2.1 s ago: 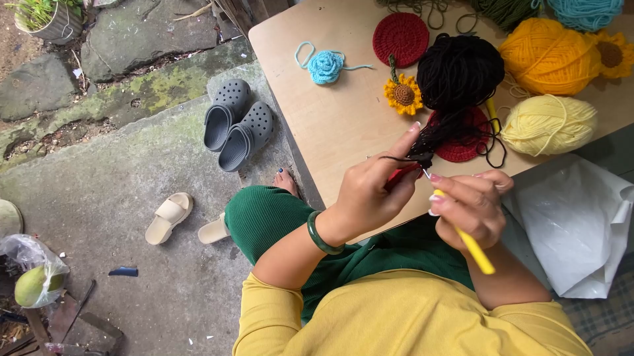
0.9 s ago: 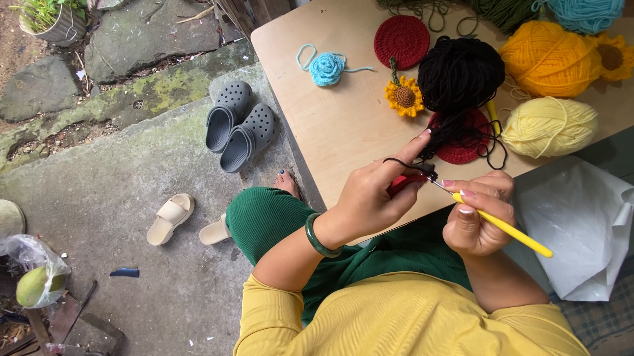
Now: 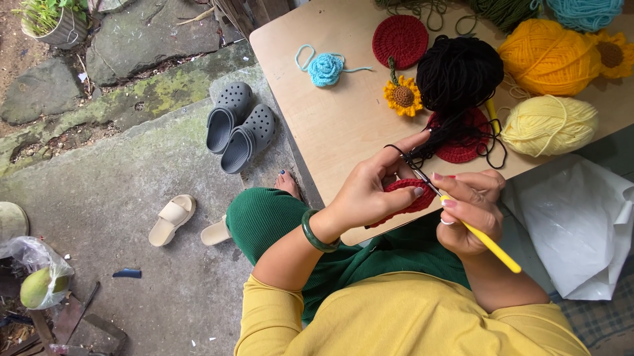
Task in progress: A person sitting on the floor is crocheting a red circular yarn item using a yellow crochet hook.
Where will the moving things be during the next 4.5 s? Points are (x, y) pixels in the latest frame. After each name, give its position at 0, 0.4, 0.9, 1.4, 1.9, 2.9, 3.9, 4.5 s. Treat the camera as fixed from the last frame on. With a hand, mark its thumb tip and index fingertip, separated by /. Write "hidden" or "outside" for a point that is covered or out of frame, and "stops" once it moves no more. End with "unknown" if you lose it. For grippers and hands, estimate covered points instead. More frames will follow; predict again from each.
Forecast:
yellow crochet hook: (475, 231) (478, 223) (510, 168) (519, 180) (475, 207) (525, 178) (497, 144) (461, 165)
red crochet circle with black edging: (408, 197) (419, 200) (410, 197) (405, 194) (406, 176) (418, 183) (417, 160) (396, 174)
left hand: (421, 192)/(429, 135) (442, 196)/(453, 151) (425, 189)/(431, 141) (419, 187)/(425, 177) (425, 176)/(428, 139) (424, 181)/(427, 187) (395, 148)/(401, 106) (403, 167)/(378, 99)
right hand: (440, 222)/(443, 205) (445, 203)/(446, 195) (486, 171)/(478, 166) (479, 179)/(472, 179) (430, 193)/(433, 182) (491, 179)/(485, 171) (479, 137)/(468, 132) (440, 161)/(432, 153)

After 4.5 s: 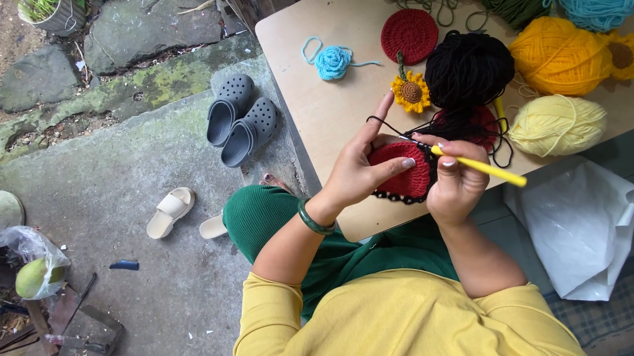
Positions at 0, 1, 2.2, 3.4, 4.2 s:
yellow crochet hook: (470, 163) (477, 143) (490, 147) (495, 185) (464, 216)
red crochet circle with black edging: (403, 171) (418, 185) (420, 179) (402, 193) (401, 194)
left hand: (410, 164)/(387, 94) (389, 172)/(387, 165) (426, 181)/(431, 128) (413, 175)/(416, 138) (413, 181)/(413, 138)
right hand: (449, 159)/(440, 151) (470, 147)/(458, 150) (469, 156)/(460, 153) (467, 189)/(468, 186) (422, 202)/(426, 206)

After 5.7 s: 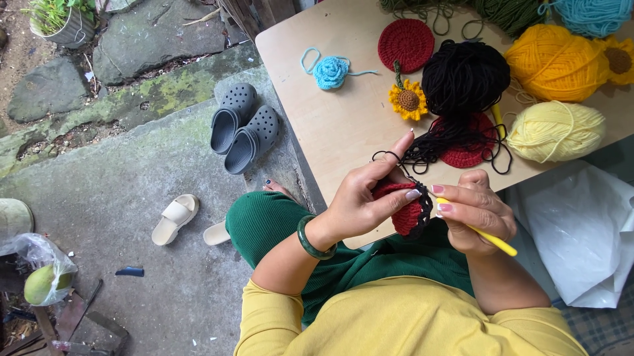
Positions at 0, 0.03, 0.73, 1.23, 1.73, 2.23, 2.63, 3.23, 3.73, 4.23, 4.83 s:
yellow crochet hook: (474, 228) (475, 228) (495, 212) (496, 216) (494, 220) (494, 172) (459, 213) (476, 183) (492, 159) (501, 172) (460, 215)
red crochet circle with black edging: (406, 209) (406, 210) (399, 215) (390, 216) (386, 213) (413, 197) (407, 201) (419, 196) (411, 199) (403, 203) (412, 183)
left hand: (420, 197)/(415, 148) (420, 197)/(415, 153) (412, 201)/(408, 196) (401, 204)/(407, 205) (391, 204)/(398, 205) (418, 190)/(415, 188) (419, 189)/(425, 157) (426, 179)/(430, 149) (415, 185)/(426, 164) (405, 188)/(426, 166) (429, 183)/(427, 145)
right hand: (434, 213)/(435, 211) (434, 213)/(435, 212) (464, 212)/(468, 210) (463, 218)/(463, 214) (470, 211)/(459, 219) (479, 179)/(472, 173) (426, 200)/(426, 198) (459, 185)/(456, 184) (477, 167)/(467, 166) (463, 178)/(464, 178) (424, 192)/(425, 191)

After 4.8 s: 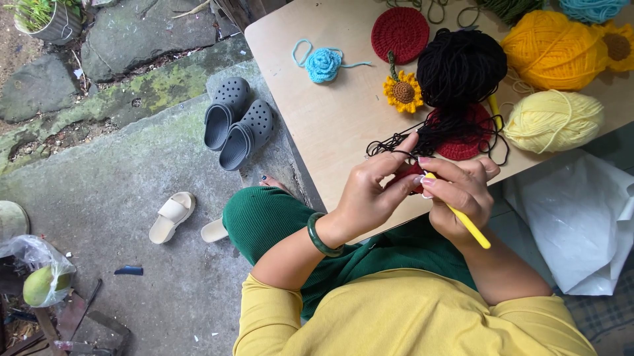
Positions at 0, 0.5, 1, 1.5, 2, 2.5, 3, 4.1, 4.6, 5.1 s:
yellow crochet hook: (456, 211) (485, 217) (508, 167) (483, 216) (452, 218) (486, 193) (498, 191) (504, 193) (507, 202) (510, 190)
red crochet circle with black edging: (407, 178) (402, 182) (409, 194) (415, 213) (411, 184) (400, 191) (399, 193) (399, 195) (399, 195) (404, 192)
left hand: (424, 178)/(421, 139) (415, 184)/(425, 154) (420, 184)/(430, 154) (429, 220)/(435, 196) (428, 179)/(426, 161) (415, 180)/(414, 150) (412, 178)/(415, 166) (414, 183)/(417, 174) stops
right hand: (419, 188)/(421, 187) (447, 212)/(448, 197) (483, 174)/(475, 169) (454, 228)/(441, 211) (428, 197)/(424, 197) (459, 193)/(451, 191) (467, 186)/(465, 186) (473, 188)/(470, 187) (475, 190)/(474, 198) (482, 191)/(481, 185)

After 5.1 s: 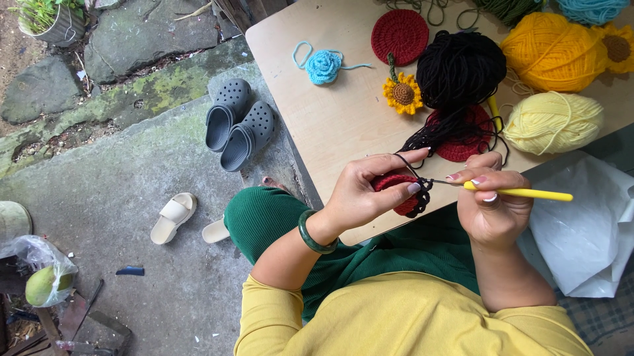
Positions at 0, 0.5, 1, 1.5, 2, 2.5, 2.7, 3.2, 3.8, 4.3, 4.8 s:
yellow crochet hook: (509, 192) (492, 200) (459, 231) (488, 210) (495, 211) (511, 197) (509, 200) (485, 174) (487, 152) (486, 168) (479, 162)
red crochet circle with black edging: (403, 194) (413, 198) (412, 197) (408, 198) (404, 195) (403, 211) (396, 214) (402, 189) (411, 186) (413, 183) (414, 180)
left hand: (417, 186)/(418, 180) (423, 191)/(432, 160) (436, 194)/(434, 153) (422, 195)/(414, 146) (415, 191)/(417, 152) (416, 196)/(413, 197) (423, 204)/(418, 201) (420, 183)/(426, 154) (416, 178)/(424, 133) (417, 171)/(419, 142) (420, 169)/(419, 131)
right hand: (482, 193)/(480, 187) (462, 193)/(464, 192) (431, 207)/(430, 211) (465, 211)/(457, 206) (468, 202)/(470, 206) (484, 200)/(480, 195) (479, 201)/(473, 199) (468, 179)/(457, 176) (473, 154)/(457, 152) (459, 164)/(443, 159) (466, 161)/(456, 155)

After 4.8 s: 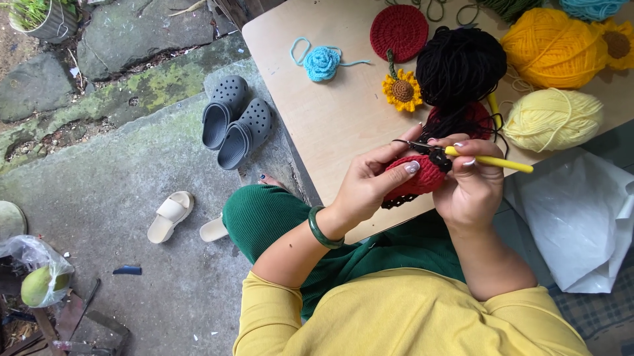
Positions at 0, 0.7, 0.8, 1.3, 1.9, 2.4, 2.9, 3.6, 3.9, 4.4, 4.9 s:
yellow crochet hook: (479, 159) (476, 162) (474, 163) (478, 167) (482, 166) (499, 168) (492, 198) (479, 226) (515, 197) (492, 178) (455, 231)
red crochet circle with black edging: (414, 178) (413, 177) (412, 178) (414, 180) (417, 181) (415, 191) (411, 185) (424, 195) (417, 197) (414, 197) (411, 204)
left hand: (420, 167)/(419, 129) (421, 172)/(412, 123) (420, 173)/(412, 125) (422, 176)/(414, 128) (420, 176)/(415, 133) (406, 174)/(415, 161) (402, 169)/(408, 154) (412, 190)/(421, 137) (407, 184)/(412, 131) (417, 181)/(417, 132) (437, 198)/(429, 144)
right hand: (467, 159)/(456, 153) (463, 163)/(451, 158) (462, 165)/(450, 158) (467, 169)/(452, 163) (471, 167)/(456, 163) (471, 174)/(462, 170) (459, 186)/(452, 184) (453, 203)/(448, 205) (477, 190)/(475, 188) (474, 181)/(460, 173) (429, 207)/(428, 213)

